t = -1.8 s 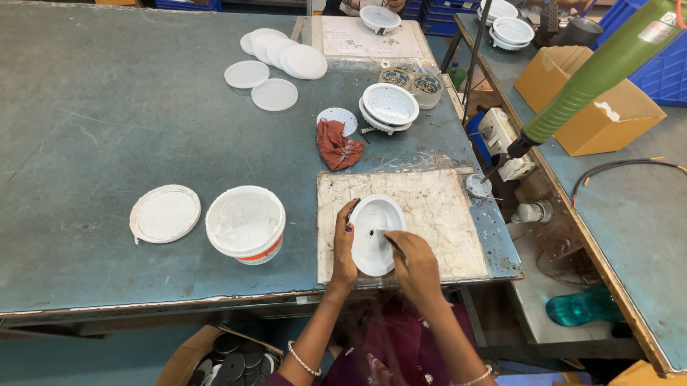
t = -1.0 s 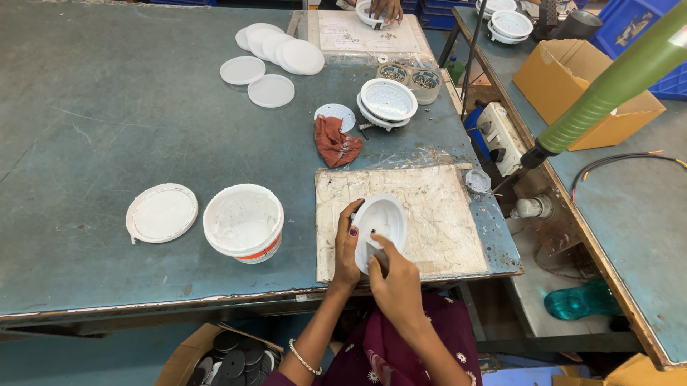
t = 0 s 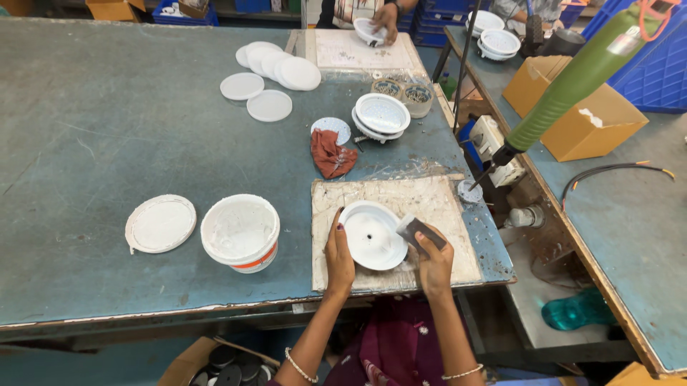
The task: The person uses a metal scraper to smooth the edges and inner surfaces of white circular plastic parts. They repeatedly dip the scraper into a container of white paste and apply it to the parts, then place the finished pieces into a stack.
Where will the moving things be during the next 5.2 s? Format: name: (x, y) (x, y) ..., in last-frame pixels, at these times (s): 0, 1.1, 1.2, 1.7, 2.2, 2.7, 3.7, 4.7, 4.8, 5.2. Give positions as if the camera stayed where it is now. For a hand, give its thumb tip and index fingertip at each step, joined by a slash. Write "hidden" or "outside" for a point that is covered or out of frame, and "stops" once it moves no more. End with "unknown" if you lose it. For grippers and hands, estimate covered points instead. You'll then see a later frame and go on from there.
metal scraper: (420, 233) (432, 233) (432, 231) (431, 234) (434, 239) (347, 268) (384, 275) (396, 286) (403, 276) (400, 288)
round LED plate: (331, 130) (336, 128) (338, 126) (325, 101) (405, 215) (342, 277) (352, 303) (369, 306) (370, 303) (379, 304)
left hand: (340, 227)/(343, 211) (343, 146)/(312, 121) (343, 142)/(313, 119) (330, 79)/(295, 88) (333, 206)/(371, 185) (318, 285)/(351, 256) (353, 311)/(359, 258) (370, 306)/(366, 256) (368, 308)/(365, 256) (373, 296)/(373, 260)
right hand: (418, 235)/(415, 224) (433, 232)/(428, 224) (434, 232)/(429, 222) (431, 234)/(428, 225) (443, 239)/(438, 229) (350, 287)/(349, 257) (379, 280)/(377, 268) (392, 287)/(397, 276) (396, 278)/(399, 267) (392, 287)/(394, 274)

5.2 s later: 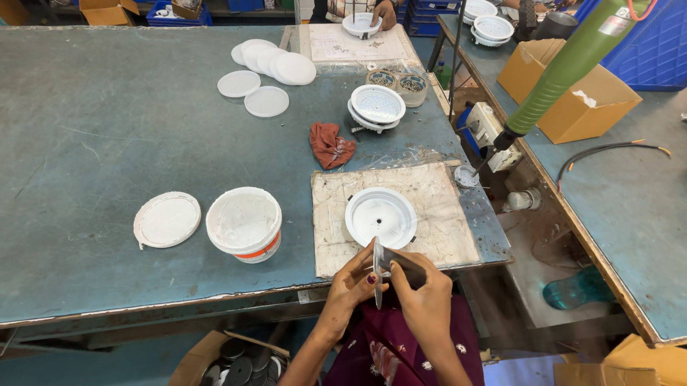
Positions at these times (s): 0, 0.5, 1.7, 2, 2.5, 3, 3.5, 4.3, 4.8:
metal scraper: (400, 266) (403, 266) (408, 309) (428, 275) (406, 278) (423, 265) (412, 279) (406, 275) (415, 262)
round LED plate: (378, 272) (379, 271) (376, 271) (382, 273) (379, 269) (380, 265) (382, 261) (379, 263) (400, 282)
left hand: (375, 274)/(375, 243) (371, 266)/(376, 241) (344, 243)/(390, 248) (349, 246)/(394, 246) (348, 248)/(384, 240) (363, 259)/(374, 228) (384, 273)/(364, 223) (391, 300)/(360, 227) (403, 324)/(386, 244)
right hand: (393, 265)/(394, 253) (397, 270)/(397, 253) (415, 310)/(398, 299) (428, 277)/(418, 265) (416, 285)/(402, 268) (419, 268)/(416, 253) (404, 286)/(400, 267) (399, 283)/(394, 266) (408, 269)/(410, 252)

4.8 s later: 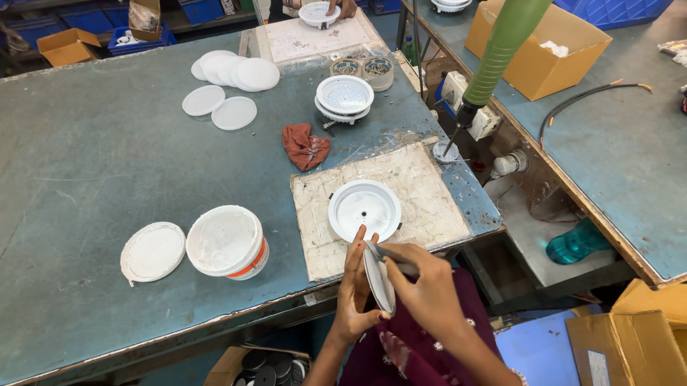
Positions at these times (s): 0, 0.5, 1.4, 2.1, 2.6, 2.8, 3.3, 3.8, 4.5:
white round plastic housing: (364, 211) (364, 211) (364, 211) (364, 211) (364, 211) (364, 211) (364, 211) (367, 210) (333, 109)
metal scraper: (391, 254) (404, 265) (401, 302) (415, 283) (397, 292) (431, 240) (429, 184) stops
round LED plate: (378, 278) (378, 276) (372, 272) (371, 268) (359, 254) (339, 244) (365, 200) (370, 209) (334, 108)
left hand: (384, 319)/(361, 241) (373, 309)/(363, 234) (348, 280)/(359, 232) (332, 259)/(368, 232) (317, 250)/(354, 221) (299, 241)/(340, 213) (390, 217)/(360, 171) (357, 217)/(330, 193) (332, 127)/(321, 124)
right hand: (384, 263)/(384, 245) (405, 274)/(402, 257) (406, 312)/(389, 293) (418, 294)/(397, 276) (426, 305)/(392, 283) (441, 252)/(424, 239) (435, 187)/(430, 177) stops

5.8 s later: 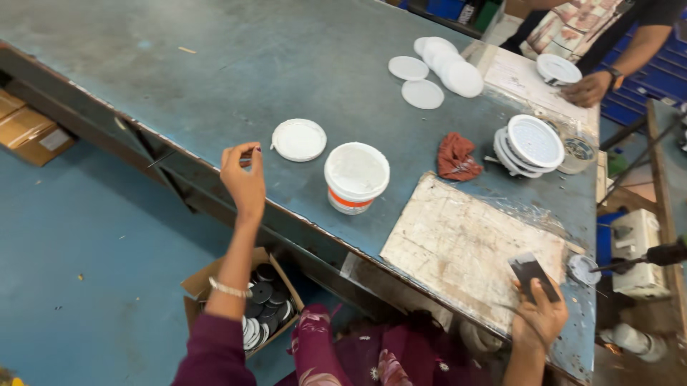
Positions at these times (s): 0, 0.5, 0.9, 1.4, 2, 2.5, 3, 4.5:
metal scraper: (532, 277) (534, 281) (534, 279) (536, 280) (534, 275) (533, 275) (541, 272) (384, 145)
white tub lid: (298, 139) (298, 139) (300, 137) (280, 118) (334, 153) (358, 174) (356, 165) (356, 165)
left hand: (257, 149)/(256, 144) (271, 149)/(267, 147) (270, 146)/(267, 147) (280, 95)/(273, 93) (363, 123)/(368, 117) (426, 160)/(421, 153) (390, 219)/(402, 202) (412, 228)/(418, 226)
right hand: (535, 281)/(538, 274) (536, 284)/(540, 276) (536, 283)/(540, 275) (539, 282)/(543, 275) (537, 277)/(541, 270) (537, 277)/(540, 270) (548, 276)/(549, 268) (385, 142)/(388, 144)

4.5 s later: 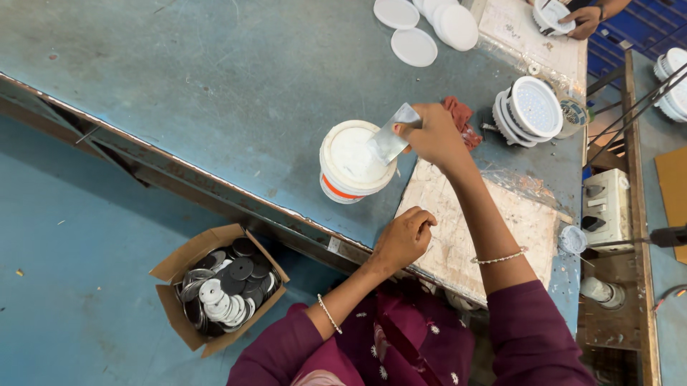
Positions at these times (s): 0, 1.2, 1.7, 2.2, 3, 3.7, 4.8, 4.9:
metal scraper: (394, 133) (395, 140) (384, 132) (379, 135) (444, 132) (500, 168) (410, 181) (401, 183)
left hand: (426, 226)/(431, 224) (426, 229)/(431, 227) (427, 231)/(430, 228) (426, 231)/(431, 229) (439, 250)/(443, 242) (412, 170)/(415, 171) (418, 129)/(410, 128) (418, 129)/(410, 128)
right hand: (396, 129)/(398, 130) (398, 133)/(399, 128) (383, 123)/(388, 110) (380, 126)/(381, 124) (453, 124)/(451, 119) (511, 161)/(506, 158) (421, 213)/(422, 190) (411, 216)/(411, 191)

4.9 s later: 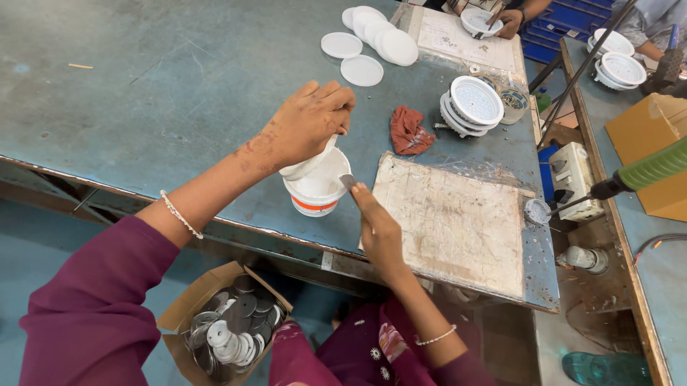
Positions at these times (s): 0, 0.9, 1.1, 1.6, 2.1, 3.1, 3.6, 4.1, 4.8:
metal scraper: (349, 183) (380, 222) (410, 206) (417, 205) (340, 164) (331, 163) (321, 175) (238, 130) (238, 130)
white tub lid: (308, 161) (315, 178) (307, 169) (313, 172) stops
white paste tub with orange label: (317, 183) (317, 183) (317, 183) (317, 183) (317, 183) (317, 183) (317, 183) (311, 180) (228, 134)
left hand: (343, 132)/(335, 133) (344, 161)/(348, 161) (352, 177)/(352, 180) (308, 156)/(310, 137) (221, 199)/(220, 190) (234, 163)/(233, 155) (235, 162)/(236, 155) (233, 163)/(232, 156) (200, 169)/(198, 164)
right hand: (366, 211)/(357, 188) (379, 224)/(379, 203) (410, 214)/(411, 198) (428, 206)/(421, 201) (345, 166)/(347, 148) (353, 174)/(352, 158) (355, 202)/(342, 181) (323, 208)/(336, 190) (395, 132)/(405, 108)

